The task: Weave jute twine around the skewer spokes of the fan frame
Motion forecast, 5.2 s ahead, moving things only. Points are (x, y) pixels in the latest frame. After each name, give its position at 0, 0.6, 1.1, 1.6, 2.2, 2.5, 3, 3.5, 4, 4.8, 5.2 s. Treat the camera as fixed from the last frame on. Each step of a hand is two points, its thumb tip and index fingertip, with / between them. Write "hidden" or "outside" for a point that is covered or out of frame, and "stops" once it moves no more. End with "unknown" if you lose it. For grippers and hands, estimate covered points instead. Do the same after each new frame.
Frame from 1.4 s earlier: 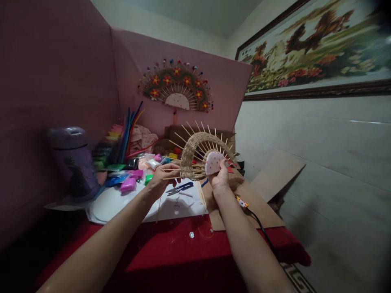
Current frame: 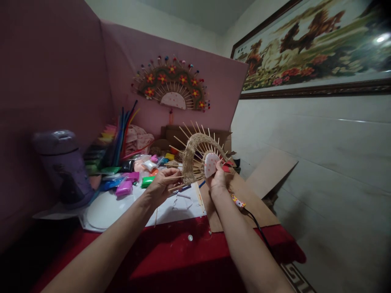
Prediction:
woven jute and skewer fan frame: (204, 156) (204, 155) (204, 156) (200, 158) (195, 160) stops
left hand: (184, 176)/(180, 175) (184, 175)/(181, 173) (179, 171)/(179, 170) (178, 172)/(177, 170) (179, 170)/(176, 172) (177, 169)/(175, 170) (177, 171)/(174, 174) (178, 175)/(173, 179) (177, 176)/(176, 175) (178, 177)/(179, 175) (179, 176)/(179, 176)

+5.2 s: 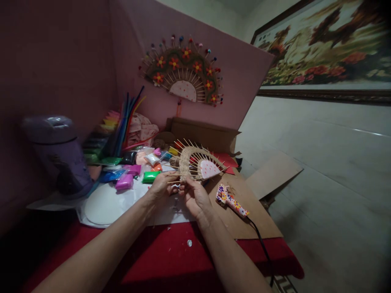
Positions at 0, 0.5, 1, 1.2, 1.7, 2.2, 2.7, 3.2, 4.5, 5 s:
floral patterned hot glue gun: (232, 202) (232, 202) (227, 197) (233, 192) (213, 169) (204, 164) stops
right hand: (185, 176)/(188, 179) (193, 182)/(192, 187) (227, 205)/(226, 193) (232, 196)/(228, 191) (206, 176)/(209, 188) (194, 173)/(203, 182) stops

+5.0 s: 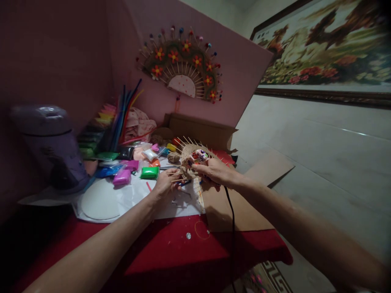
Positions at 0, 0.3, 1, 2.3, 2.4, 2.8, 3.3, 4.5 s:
floral patterned hot glue gun: (202, 158) (202, 159) (203, 160) (235, 198) stops
right hand: (192, 167)/(201, 177) (194, 168)/(203, 179) (193, 169)/(204, 181) (217, 184)/(216, 183) (208, 176)/(205, 180) (196, 165)/(193, 170) (187, 167)/(186, 169) (187, 168)/(187, 167)

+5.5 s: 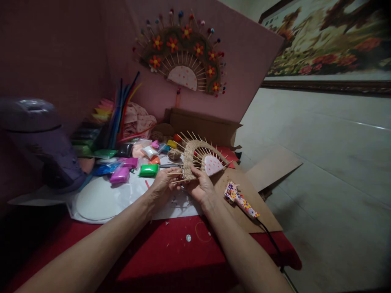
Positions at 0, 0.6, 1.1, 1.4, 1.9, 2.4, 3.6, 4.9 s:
left hand: (185, 171)/(185, 171) (183, 174)/(184, 173) (182, 171)/(186, 170) (169, 173)/(168, 176) (183, 177)/(186, 176) (183, 177)/(184, 176) (183, 177)/(181, 179) (174, 173)/(172, 176)
right hand: (189, 165)/(188, 164) (191, 164)/(189, 162) (190, 164)/(190, 164) (189, 164)/(190, 164) (189, 164)/(191, 163) (188, 164)/(190, 164) (186, 167)/(186, 167) (178, 179)/(182, 174)

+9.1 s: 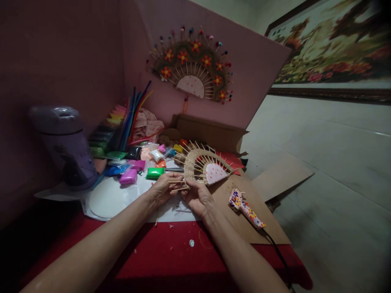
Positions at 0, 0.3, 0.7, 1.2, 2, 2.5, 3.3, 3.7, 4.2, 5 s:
woven jute and skewer fan frame: (206, 166) (207, 166) (207, 166) (207, 166) (207, 166) (208, 167) (210, 167) (213, 170) stops
left hand: (184, 178)/(184, 178) (184, 179)/(184, 175) (183, 180)/(184, 175) (185, 179)/(186, 177) (184, 180)/(185, 181) (179, 174)/(176, 174) (186, 174)/(184, 166) (192, 184)/(193, 174) (198, 182)/(197, 176) (196, 181)/(195, 176)
right hand: (185, 181)/(186, 178) (186, 181)/(188, 178) (187, 181)/(188, 177) (187, 180)/(187, 177) (188, 180)/(187, 177) (190, 176)/(190, 177) (200, 169)/(192, 174) (199, 173)/(197, 171) stops

